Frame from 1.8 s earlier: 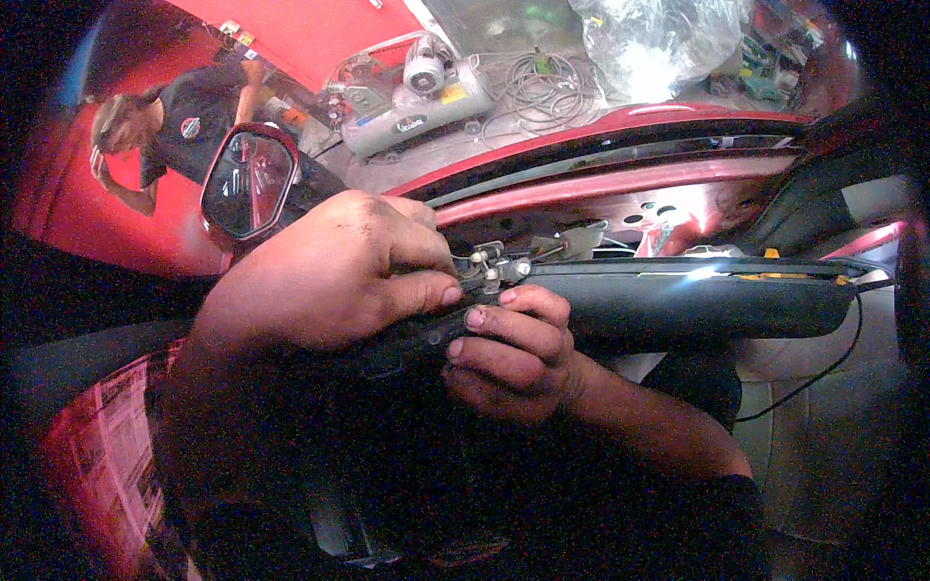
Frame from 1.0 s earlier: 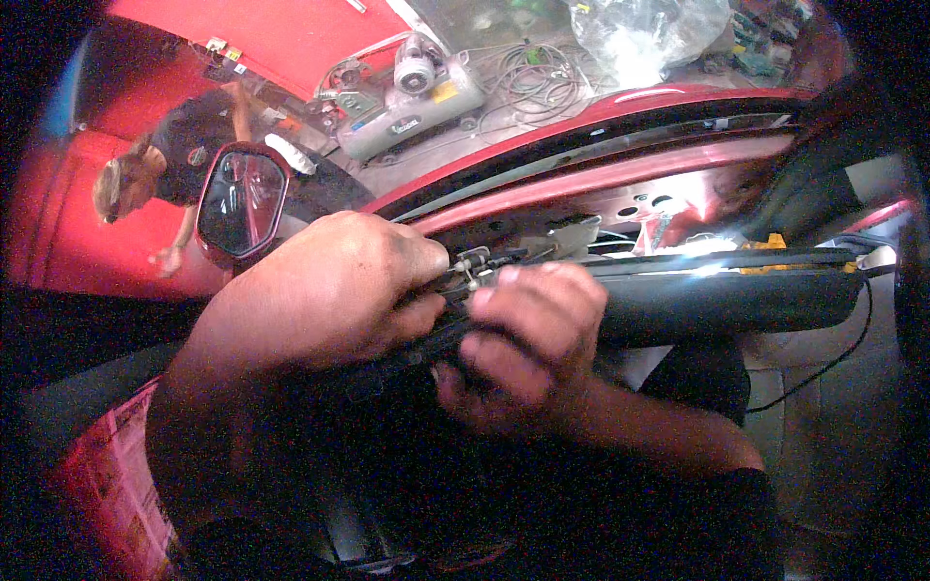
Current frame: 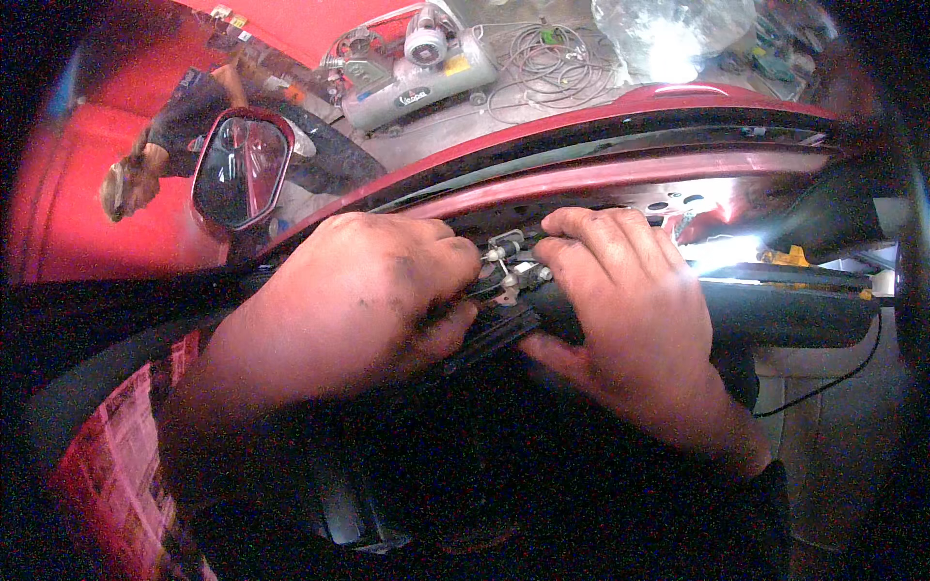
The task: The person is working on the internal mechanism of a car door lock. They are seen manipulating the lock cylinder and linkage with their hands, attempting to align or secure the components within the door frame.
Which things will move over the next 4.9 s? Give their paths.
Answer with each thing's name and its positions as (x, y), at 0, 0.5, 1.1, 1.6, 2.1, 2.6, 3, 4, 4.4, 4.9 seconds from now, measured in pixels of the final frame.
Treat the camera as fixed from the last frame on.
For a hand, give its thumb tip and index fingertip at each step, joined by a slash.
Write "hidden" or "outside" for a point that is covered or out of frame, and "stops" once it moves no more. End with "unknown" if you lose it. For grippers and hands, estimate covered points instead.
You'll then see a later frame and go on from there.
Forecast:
black door handle and lock mechanism with linkage rods: (491, 290) (493, 294) (493, 280) (498, 286) (496, 287) (504, 270) (497, 277) (489, 296) (484, 312) (475, 309)
left hand: (454, 321)/(440, 290) (465, 323)/(443, 291) (465, 325)/(442, 297) (464, 328)/(446, 303) (431, 341)/(419, 318) (449, 313)/(442, 289) (440, 331)/(432, 300) (432, 344)/(427, 311) (448, 341)/(431, 315) (435, 367)/(416, 342)
right hand: (541, 335)/(549, 253) (569, 330)/(562, 252) (496, 358)/(485, 327) (500, 356)/(485, 358) (496, 350)/(494, 348) (489, 357)/(473, 342) (495, 369)/(481, 341) (503, 350)/(495, 314) (503, 374)/(495, 337) (504, 373)/(495, 344)

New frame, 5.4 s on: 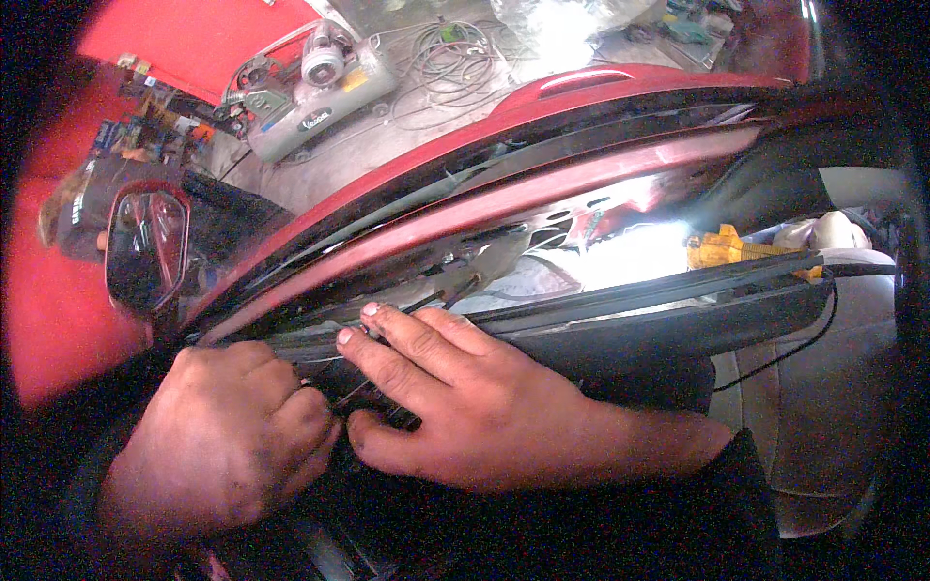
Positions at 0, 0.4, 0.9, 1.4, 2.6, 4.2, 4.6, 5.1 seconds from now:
black door handle and lock mechanism with linkage rods: (340, 385) (355, 357) (472, 214) (442, 335) (421, 334) (408, 324) (401, 340) (422, 335)
left hand: (308, 451)/(288, 441) (292, 426)/(261, 406) (371, 367)/(306, 351) (378, 393)/(322, 387) (386, 399)/(335, 394) (367, 460)/(317, 350) (316, 426)/(315, 375) (346, 400)/(343, 380)
right hand: (386, 444)/(367, 421) (426, 397)/(396, 260) (581, 145)/(539, 85) (570, 161)/(529, 113) (470, 366)/(435, 290) (515, 287)/(474, 251) (512, 289)/(482, 254) (560, 273)/(528, 240)

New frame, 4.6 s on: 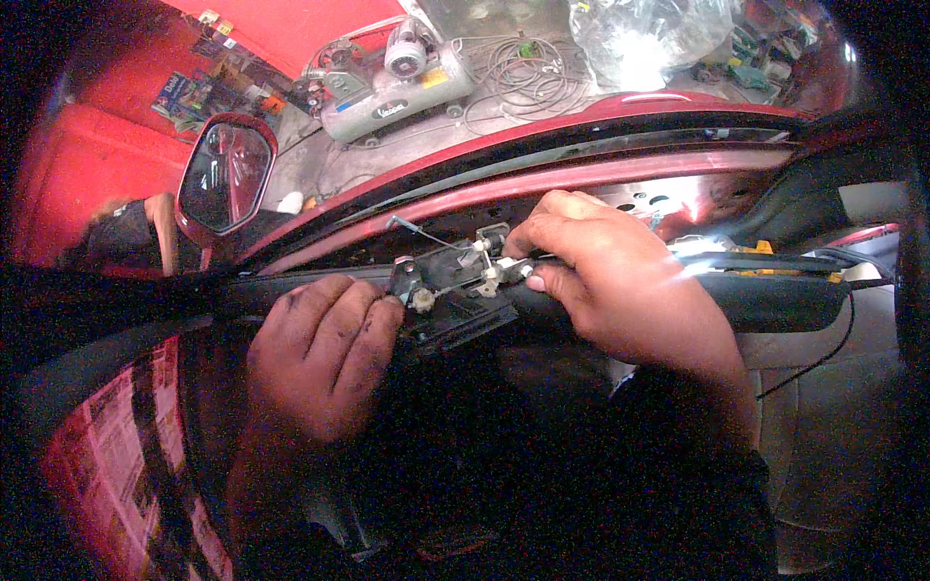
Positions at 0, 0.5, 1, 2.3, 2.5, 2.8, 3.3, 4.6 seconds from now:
black door handle and lock mechanism with linkage rods: (456, 293) (471, 296) (490, 297) (516, 294) (505, 296) (503, 299) (502, 298) (529, 286)
left hand: (374, 343)/(390, 300) (401, 333)/(406, 313) (409, 342)/(422, 316) (485, 314)/(473, 304) (470, 314)/(457, 304) (470, 318)/(458, 310) (467, 314)/(448, 303) (494, 333)/(480, 319)
right hand: (543, 279)/(527, 249) (580, 276)/(562, 247) (582, 263)/(568, 251) (585, 267)/(565, 252) (585, 264)/(568, 251) (585, 264)/(567, 255) (585, 260)/(566, 253) (565, 259)/(587, 242)

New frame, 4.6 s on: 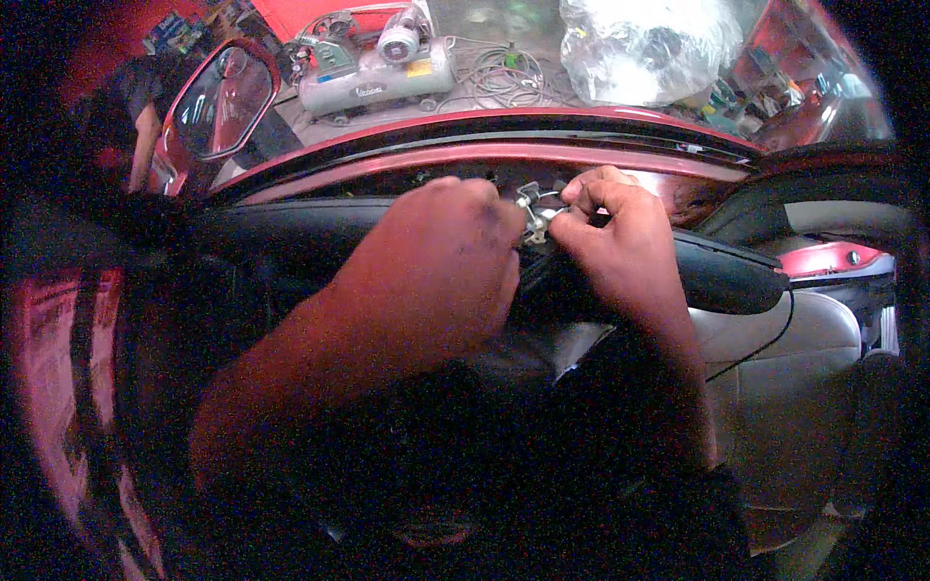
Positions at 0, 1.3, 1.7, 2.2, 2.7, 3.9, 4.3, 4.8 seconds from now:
black door handle and lock mechanism with linkage rods: (532, 232) (548, 231) (537, 234) (545, 215) (535, 231) (526, 237) (529, 239) (535, 236)
left hand: (506, 262)/(490, 252) (526, 221)/(520, 208) (523, 209)/(510, 188) (530, 207)/(516, 175) (511, 216)/(506, 194) (518, 222)/(510, 187) (511, 227)/(506, 198) (516, 227)/(512, 202)

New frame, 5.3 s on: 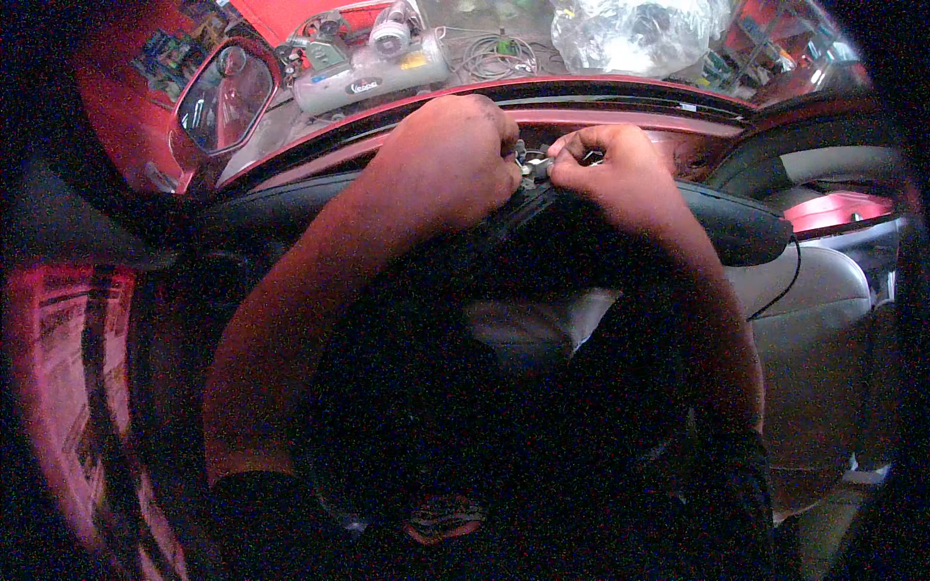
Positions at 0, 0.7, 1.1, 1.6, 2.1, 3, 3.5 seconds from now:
black door handle and lock mechanism with linkage rods: (526, 189) (541, 175) (544, 192) (544, 211) (541, 218) (550, 227) (570, 218)
left hand: (500, 173)/(498, 156) (519, 166)/(515, 145) (530, 185)/(504, 167) (521, 216)/(496, 191) (516, 225)/(492, 199) (539, 223)/(509, 206) (560, 214)/(560, 182)
right hand: (552, 171)/(560, 167) (581, 157)/(572, 147) (587, 194)/(572, 172) (590, 204)/(583, 183) (586, 216)/(581, 193) (594, 220)/(585, 197) (608, 198)/(592, 191)

